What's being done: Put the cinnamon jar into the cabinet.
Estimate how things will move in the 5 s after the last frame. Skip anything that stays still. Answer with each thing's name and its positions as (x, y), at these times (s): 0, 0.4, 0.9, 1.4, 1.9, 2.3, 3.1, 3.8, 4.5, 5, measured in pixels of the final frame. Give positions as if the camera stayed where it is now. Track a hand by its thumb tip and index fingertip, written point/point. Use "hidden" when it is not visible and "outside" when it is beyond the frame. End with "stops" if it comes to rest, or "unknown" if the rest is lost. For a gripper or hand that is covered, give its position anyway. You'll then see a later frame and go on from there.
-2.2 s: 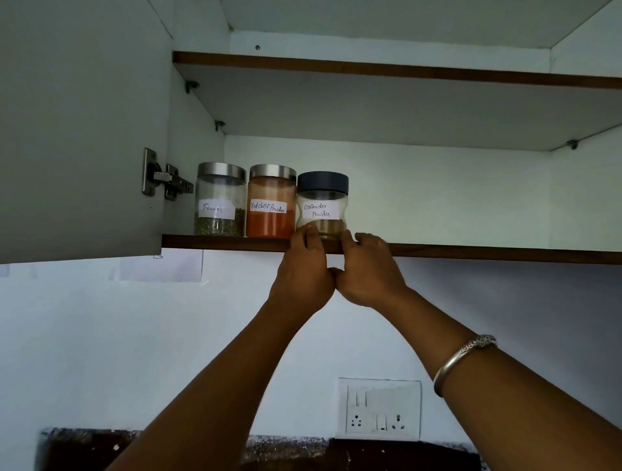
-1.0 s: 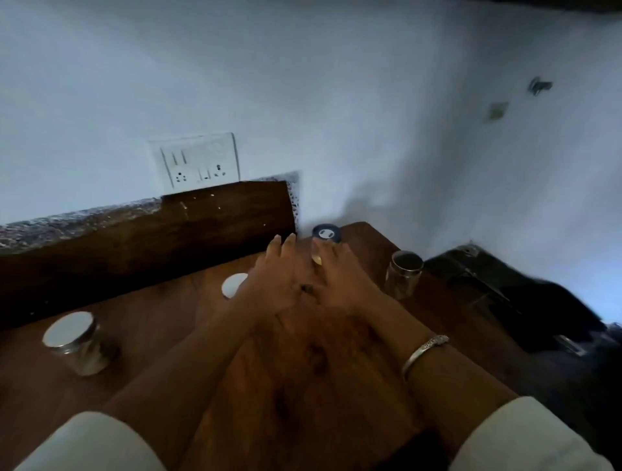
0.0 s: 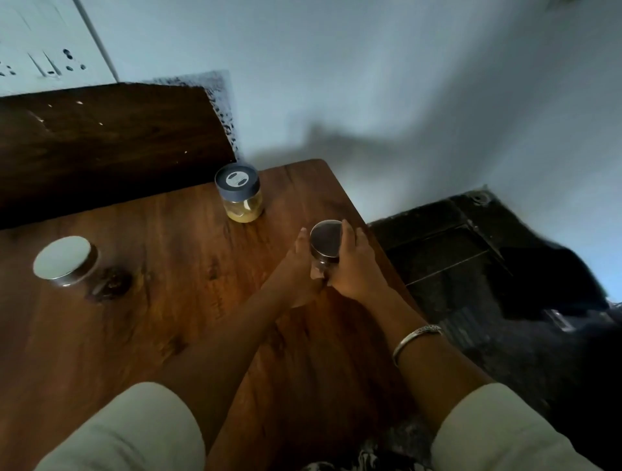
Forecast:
cinnamon jar with steel lid: (327, 249) (317, 249) (259, 235) (68, 252) outside outside outside outside hidden hidden
left hand: (330, 281)/(307, 223) (326, 278)/(294, 221) (266, 277)/(231, 195) (103, 334)/outside outside outside outside outside outside unknown
right hand: (317, 265)/(343, 218) (307, 262)/(341, 215) (232, 241)/(290, 194) (15, 245)/(106, 178) outside outside outside outside outside unknown

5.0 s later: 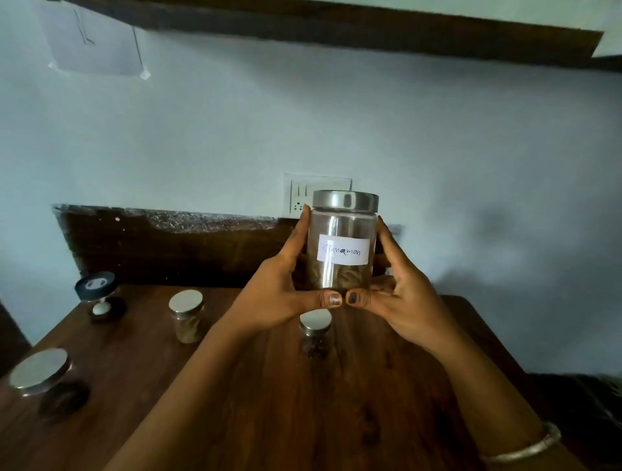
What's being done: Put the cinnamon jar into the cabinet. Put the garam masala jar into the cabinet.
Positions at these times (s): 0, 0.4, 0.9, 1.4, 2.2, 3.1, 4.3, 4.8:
cinnamon jar with steel lid: (342, 243) (284, 107) outside outside outside outside hidden hidden
left hand: (342, 297)/(307, 204) (300, 187)/(273, 101) (256, 37)/outside outside (285, 1)/outside (279, 72)/outside (406, 316)/(401, 292) (413, 320)/(399, 283)
right hand: (343, 295)/(374, 214) (299, 185)/(348, 96) (257, 28)/outside outside outside (263, 59)/outside (403, 310)/(412, 291) (411, 312)/(421, 289)

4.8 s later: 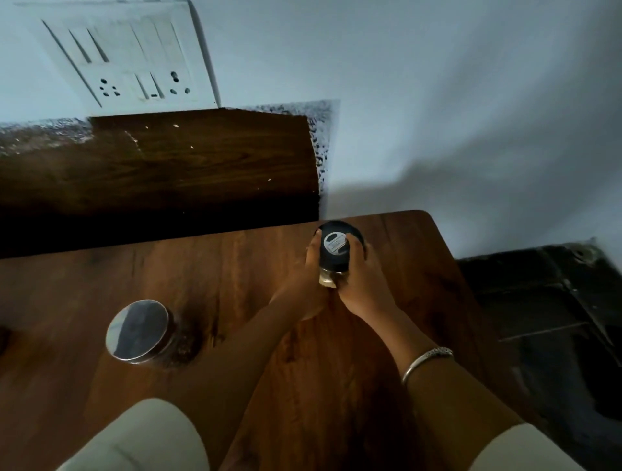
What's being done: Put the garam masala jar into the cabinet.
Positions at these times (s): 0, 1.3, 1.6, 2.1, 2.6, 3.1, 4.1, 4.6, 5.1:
left hand: (333, 287)/(313, 227) outside unknown

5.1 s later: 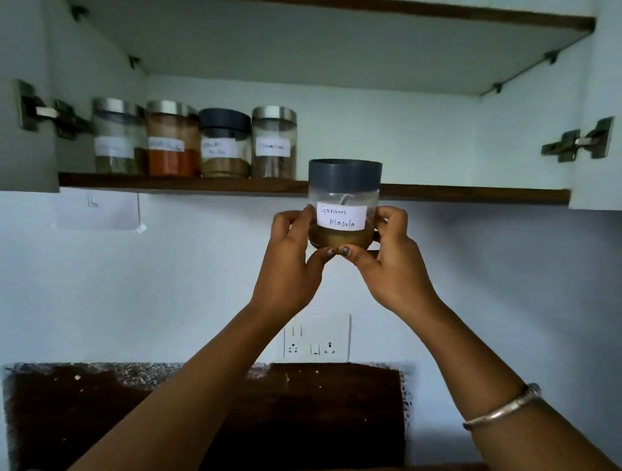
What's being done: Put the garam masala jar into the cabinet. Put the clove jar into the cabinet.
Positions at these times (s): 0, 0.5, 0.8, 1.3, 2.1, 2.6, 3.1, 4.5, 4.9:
garam masala jar with dark lid: (343, 205) (337, 149) (331, 145) (322, 148) (322, 147) (322, 143) hidden hidden hidden
left hand: (330, 247)/(316, 201) (326, 184)/(309, 149) (325, 186)/(313, 160) (329, 197)/(301, 164) (321, 212)/(305, 175) (314, 348)/(298, 289) outside outside outside
right hand: (338, 247)/(366, 212) (329, 185)/(354, 161) (328, 172)/(350, 161) (322, 183)/(346, 172) (319, 198)/(349, 159) (304, 336)/(317, 277) outside/(329, 464) outside outside

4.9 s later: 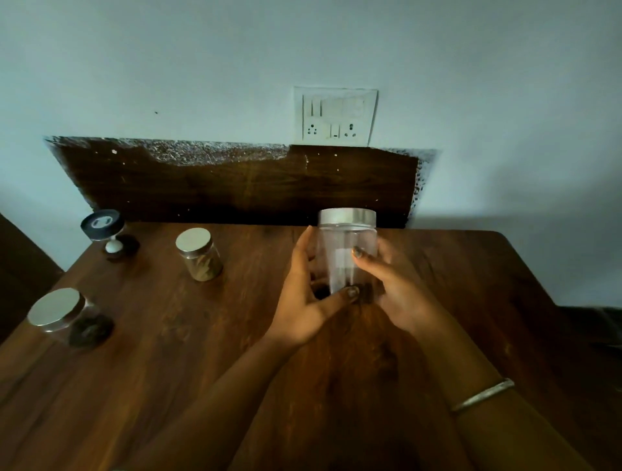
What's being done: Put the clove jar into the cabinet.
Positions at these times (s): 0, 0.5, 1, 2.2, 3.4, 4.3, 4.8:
clove jar with steel lid: (347, 254) (355, 260) (352, 252) (344, 252) (346, 248) outside outside
left hand: (355, 291)/(319, 225) (371, 312)/(320, 209) (345, 305)/(310, 212) (338, 303)/(313, 213) (346, 302)/(309, 199) (403, 89)/outside outside
right hand: (347, 254)/(346, 236) (346, 270)/(357, 235) (350, 288)/(365, 226) (353, 300)/(376, 211) (355, 299)/(389, 199) (411, 91)/outside outside

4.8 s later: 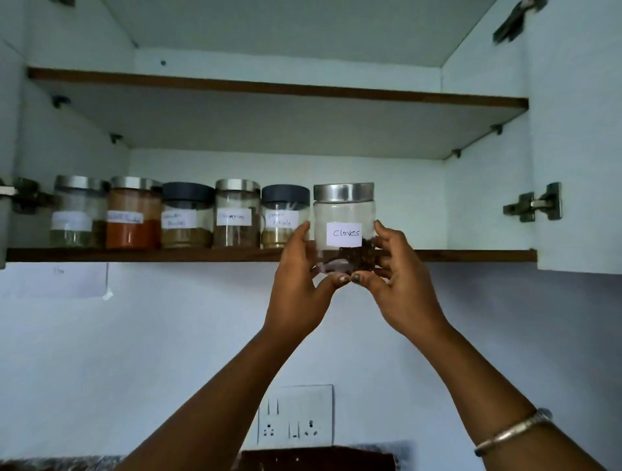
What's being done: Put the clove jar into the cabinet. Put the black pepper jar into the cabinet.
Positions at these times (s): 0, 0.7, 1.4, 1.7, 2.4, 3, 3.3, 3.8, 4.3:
clove jar with steel lid: (345, 229) (344, 213) (335, 217) (335, 215) (320, 219) hidden hidden hidden hidden
left hand: (347, 275)/(313, 220) (337, 246)/(321, 221) (330, 271)/(314, 248) (325, 277)/(317, 247) outside/(157, 390) unknown
right hand: (350, 272)/(370, 221) (344, 246)/(362, 213) (334, 253)/(349, 239) (331, 262)/(352, 226) outside/(171, 387) outside unknown

